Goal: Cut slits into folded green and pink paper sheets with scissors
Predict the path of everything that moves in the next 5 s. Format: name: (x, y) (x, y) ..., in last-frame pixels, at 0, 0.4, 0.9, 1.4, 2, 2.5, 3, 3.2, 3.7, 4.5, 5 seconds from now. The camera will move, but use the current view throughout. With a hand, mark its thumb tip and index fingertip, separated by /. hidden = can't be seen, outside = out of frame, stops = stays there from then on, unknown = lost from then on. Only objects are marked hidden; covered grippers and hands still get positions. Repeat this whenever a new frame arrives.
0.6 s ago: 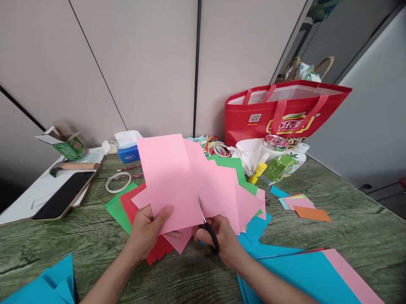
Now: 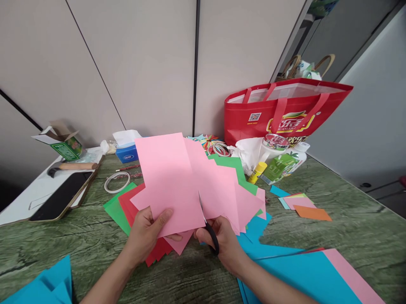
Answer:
black-handled scissors: (207, 228) (208, 227) (208, 227) (208, 226) (205, 224) (204, 225) (208, 237) (210, 235) (211, 245) (208, 238) (210, 233)
pink paper sheet: (172, 182) (172, 183) (172, 183) (172, 183) (170, 183) (165, 181) (169, 184) (167, 181) (171, 188) (177, 188) (182, 190)
left hand: (174, 212)/(175, 216) (174, 212)/(174, 216) (175, 212)/(175, 218) (174, 212)/(175, 218) (169, 209)/(170, 219) (168, 207)/(167, 211) (168, 209)/(168, 212) (167, 207)/(168, 212) (168, 210)/(171, 214) (173, 212)/(173, 217) (178, 215)/(177, 219)
right hand: (196, 232)/(198, 232) (194, 233)/(200, 236) (195, 231)/(196, 230) (196, 233)/(197, 227) (199, 227)/(203, 234) (200, 229)/(203, 230) (218, 242)/(199, 235) (221, 240)/(198, 229) (239, 266)/(182, 219) (194, 254)/(184, 231) (195, 247)/(190, 230)

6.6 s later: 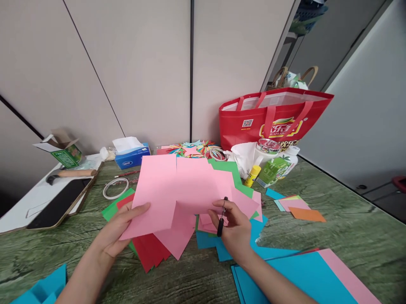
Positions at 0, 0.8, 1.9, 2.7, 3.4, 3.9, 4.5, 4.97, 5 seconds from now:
black-handled scissors: (221, 221) (218, 218) (196, 244) (204, 238) (205, 237) (206, 239) stops
pink paper sheet: (159, 193) (151, 189) (159, 199) (168, 210) (172, 213) stops
left hand: (154, 207)/(156, 199) (150, 205)/(154, 202) (156, 207)/(160, 203) (167, 214)/(167, 213) (170, 215)/(172, 215) stops
right hand: (211, 213)/(215, 206) (217, 216)/(210, 212) (188, 261)/(181, 215) (190, 254)/(185, 212) (192, 260)/(184, 230) (190, 258)/(185, 229) (190, 253)/(188, 231) stops

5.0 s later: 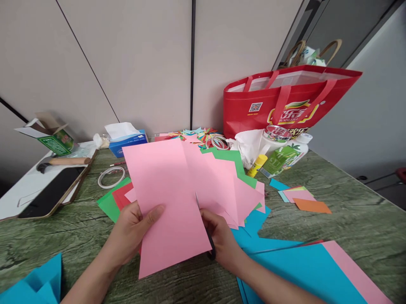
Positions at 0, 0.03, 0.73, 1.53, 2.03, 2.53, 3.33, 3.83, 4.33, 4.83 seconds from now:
left hand: (164, 209)/(168, 211) (165, 209)/(168, 211) (167, 207)/(168, 207) (170, 210)/(171, 209) (169, 210)/(170, 209) (169, 210)/(171, 203) (169, 209)/(172, 204) (170, 211)/(171, 214) (169, 211)/(170, 216) (169, 212)/(169, 217)
right hand: (188, 249)/(188, 226) (188, 250)/(187, 226) (187, 240)/(186, 226) (187, 243)/(190, 221) (187, 243)/(191, 224) (188, 245)/(190, 220) (187, 245)/(189, 222) (186, 244)/(187, 223) (186, 245)/(188, 225) (186, 239)/(190, 229)

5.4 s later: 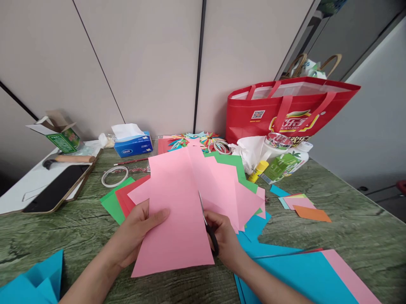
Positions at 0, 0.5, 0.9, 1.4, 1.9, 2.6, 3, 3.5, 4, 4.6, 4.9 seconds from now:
black-handled scissors: (209, 228) (209, 239) (208, 233) (208, 232) (208, 232) (209, 232) stops
pink paper sheet: (174, 212) (174, 225) (175, 225) (178, 225) (178, 227) (178, 227) (178, 227) (178, 227) (180, 228) stops
left hand: (172, 211)/(175, 206) (171, 208)/(173, 206) (174, 209)/(174, 214) (174, 209)/(175, 215) (174, 210)/(175, 216) (172, 210)/(174, 216) (171, 210)/(174, 215) (172, 210)/(174, 214) (173, 211)/(176, 216) (175, 212)/(177, 215) (174, 212)/(178, 212)
right hand: (190, 236)/(190, 227) (186, 244)/(188, 215) (187, 243)/(188, 217) (187, 240)/(188, 222) (187, 242)/(188, 220) (189, 235)/(189, 222) (190, 237)/(191, 225) (191, 232)/(191, 226) stops

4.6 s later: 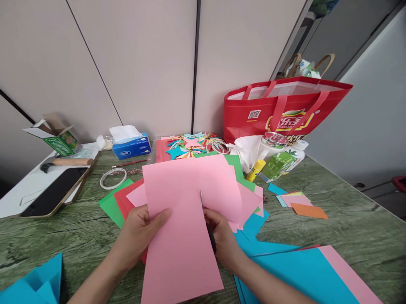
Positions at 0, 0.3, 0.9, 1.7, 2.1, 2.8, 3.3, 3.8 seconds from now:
black-handled scissors: (208, 229) (208, 228) (209, 228) (211, 219) (211, 219) (242, 194) (246, 200) (218, 209)
pink paper sheet: (180, 230) (179, 229) (180, 228) (177, 217) (173, 207) (159, 208) (154, 189) (184, 195)
pink paper sheet: (136, 196) (136, 196) (136, 196) (136, 196) (136, 196) (149, 194) (157, 193) (187, 200)
narrow pink paper piece: hidden hidden hidden (226, 185) (233, 200) (237, 167) (232, 179) (232, 179)
left hand: (173, 212)/(176, 215) (172, 212)/(176, 213) (173, 212)/(176, 217) (169, 207)/(171, 215) (165, 202)/(167, 206) (174, 259)/(182, 213) (163, 210)/(174, 207) (164, 231)/(183, 222)
right hand: (190, 235)/(190, 223) (190, 233)/(190, 223) (191, 231)/(190, 222) (197, 216)/(198, 218) (197, 218)/(201, 212) (232, 192)/(238, 181) (233, 191)/(240, 187) (204, 210)/(208, 201)

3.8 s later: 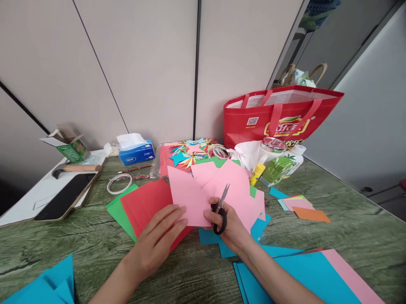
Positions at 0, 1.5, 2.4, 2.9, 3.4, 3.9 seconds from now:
black-handled scissors: (220, 212) (229, 224) (226, 210) (213, 227) (194, 256) (196, 250)
pink paper sheet: (188, 198) (179, 192) (181, 185) (149, 176) (154, 182) (160, 186)
pink paper sheet: (192, 202) (204, 205) (196, 195) (177, 181) (184, 185) (190, 190)
left hand: (169, 232)/(188, 223) (187, 232)/(193, 216) (177, 212)/(179, 196) (159, 198)/(159, 186) (166, 203)/(166, 190) (176, 211)/(177, 200)
right hand: (207, 212)/(211, 204) (208, 216)/(213, 203) (211, 205)/(215, 196) (198, 235)/(198, 219) (188, 286)/(178, 259) (187, 267)/(184, 252)

